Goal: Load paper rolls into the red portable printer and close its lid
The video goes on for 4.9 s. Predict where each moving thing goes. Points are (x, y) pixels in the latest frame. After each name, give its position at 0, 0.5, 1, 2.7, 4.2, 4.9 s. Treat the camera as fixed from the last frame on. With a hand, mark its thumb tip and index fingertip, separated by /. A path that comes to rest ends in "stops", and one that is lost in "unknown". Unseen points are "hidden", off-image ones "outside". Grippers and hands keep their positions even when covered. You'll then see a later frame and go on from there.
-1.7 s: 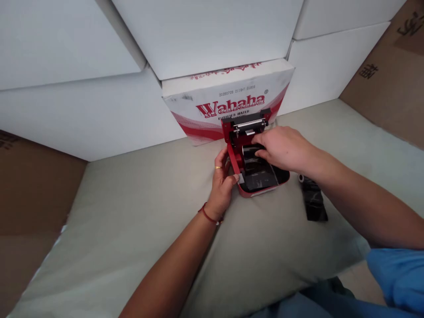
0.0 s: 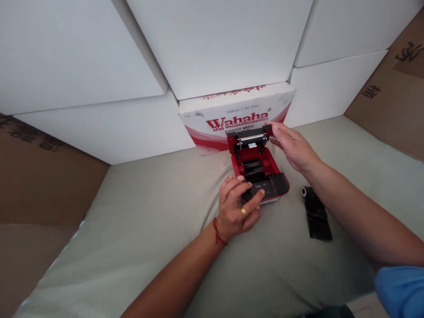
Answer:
red and black portable printer: (256, 165) (257, 172) (256, 174) (254, 167) stops
black paper roll with longer tail: (254, 173) hidden hidden hidden (287, 254) (287, 254)
black paper roll with shorter tail: (316, 208) (316, 208) (316, 208) (316, 208) (316, 208) (324, 206)
left hand: (253, 203)/(265, 193) (254, 204)/(266, 195) (236, 192)/(238, 167) (244, 190)/(232, 157) stops
right hand: (271, 126)/(263, 123) (274, 175)/(266, 170) (267, 185)/(263, 168) unknown

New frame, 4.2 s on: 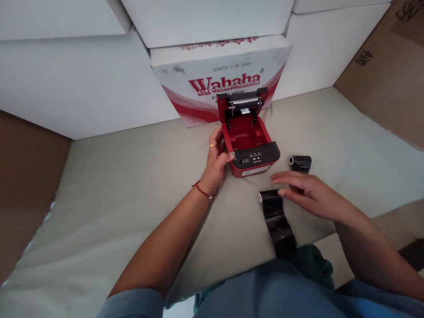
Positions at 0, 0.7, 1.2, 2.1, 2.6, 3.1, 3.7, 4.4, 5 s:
red and black portable printer: (246, 135) (247, 136) (247, 138) (246, 135) (247, 133) (248, 143) (249, 143) (247, 144) (243, 138)
black paper roll with shorter tail: (300, 164) (309, 169) (248, 141) (245, 145) (249, 145) (250, 147) hidden hidden (250, 148)
left hand: (234, 158)/(222, 127) (234, 157)/(223, 127) (234, 158)/(222, 127) (231, 153)/(222, 128) (249, 172)/(262, 162) (247, 172)/(260, 166) (242, 168)/(242, 147) (228, 149)/(214, 126) (231, 151)/(217, 124)
right hand: (280, 187)/(271, 183) (306, 164)/(300, 159) (253, 137)/(243, 130) (268, 175)/(254, 160) (278, 126)/(265, 115) (271, 101)/(252, 116) (259, 157)/(254, 141) (260, 157)/(254, 143) (262, 161)/(257, 162)

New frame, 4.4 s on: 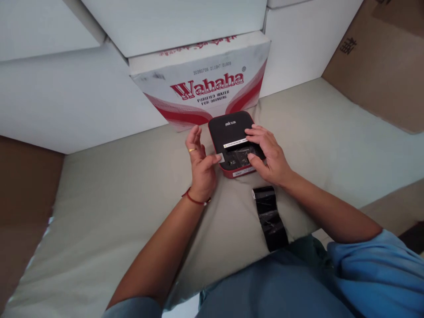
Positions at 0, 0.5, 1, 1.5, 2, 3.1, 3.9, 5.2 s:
red and black portable printer: (235, 144) (231, 138) (232, 135) (233, 136) (233, 136) (234, 136) (234, 136) (231, 134)
black paper roll with longer tail: (268, 209) (268, 209) (268, 209) (268, 209) (268, 209) (267, 209) (240, 144) (232, 146)
black paper roll with shorter tail: hidden (236, 148) (237, 146) (236, 145) (236, 144) (295, 161) stops
left hand: (217, 151)/(200, 128) (220, 152)/(205, 126) (222, 158)/(209, 129) (222, 159)/(210, 129) (223, 159)/(210, 129) (222, 159)/(210, 129) (221, 157)/(210, 129) (235, 171)/(236, 154)
right hand: (248, 155)/(241, 142) (250, 159)/(246, 161) (242, 132)/(235, 134) unknown

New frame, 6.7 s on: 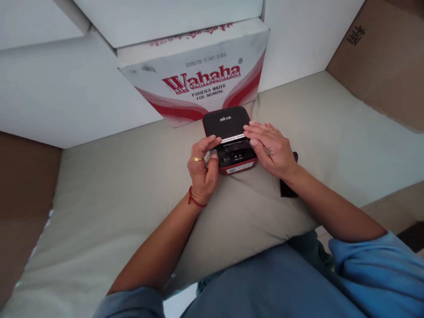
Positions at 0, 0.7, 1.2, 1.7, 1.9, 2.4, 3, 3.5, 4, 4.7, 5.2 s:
black paper roll with longer tail: hidden hidden hidden (230, 137) (226, 139) (227, 141) (227, 141) (243, 134) (256, 200) stops
black paper roll with shorter tail: (290, 183) (290, 183) (290, 183) (290, 183) (290, 183) (290, 183) (290, 183) (290, 183) (290, 183) (289, 166) (228, 138)
left hand: (215, 154)/(214, 138) (207, 151)/(196, 127) (213, 155)/(193, 127) (213, 155)/(202, 135) (214, 156)/(204, 138) (214, 157)/(207, 140) stops
right hand: (250, 141)/(239, 135) (252, 171)/(237, 157) (253, 171)/(239, 158) (254, 157)/(248, 162) (232, 134)/(239, 143) (228, 127)/(231, 133) (228, 132)/(228, 135) (249, 140)/(245, 134) (257, 189)/(247, 183) (298, 159)/(290, 157) (237, 135)/(232, 132)

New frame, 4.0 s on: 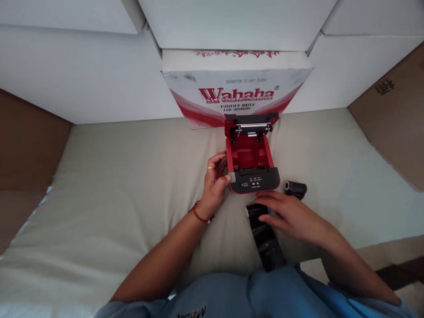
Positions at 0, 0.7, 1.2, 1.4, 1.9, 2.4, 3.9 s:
black paper roll with shorter tail: (295, 190) (297, 198) (249, 162) (247, 163) (245, 159) (249, 164) hidden
left hand: (231, 177)/(225, 156) (229, 174)/(225, 156) (230, 174)/(225, 156) (230, 174)/(226, 156) (243, 191)/(249, 173) (245, 194)/(255, 188) (228, 173)/(232, 159)
right hand: (262, 213)/(253, 203) (307, 192)/(298, 187) (256, 157)/(251, 151) (251, 151)/(248, 152) (255, 159)/(248, 159) (277, 110)/(263, 105) (253, 182)/(251, 156)

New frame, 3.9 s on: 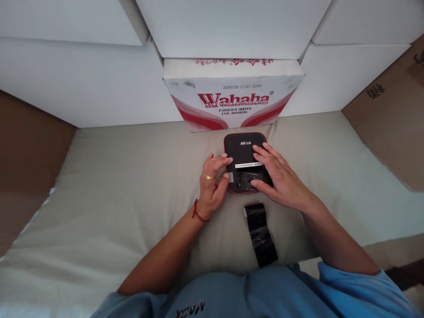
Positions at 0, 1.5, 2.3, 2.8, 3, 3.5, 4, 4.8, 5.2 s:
black paper roll with longer tail: (258, 225) (258, 225) (258, 225) (262, 231) (270, 192) (244, 163) (243, 165) hidden hidden
black paper roll with shorter tail: hidden (244, 163) (289, 199) (291, 202) stops
left hand: (226, 174)/(229, 160) (238, 190)/(238, 163) (238, 188)/(240, 165) (237, 189)/(228, 155) (229, 187)/(225, 154) (243, 207)/(246, 180) (242, 193)/(252, 185) (241, 196)/(248, 185) (221, 178)/(233, 162)
right hand: (250, 182)/(248, 157) (247, 156)/(244, 155) (285, 188)/(276, 183) (263, 221)/(254, 214) (272, 192)/(260, 181) (247, 153)/(244, 153) (267, 113)/(259, 100) (254, 178)/(247, 159) (254, 177)/(247, 161)

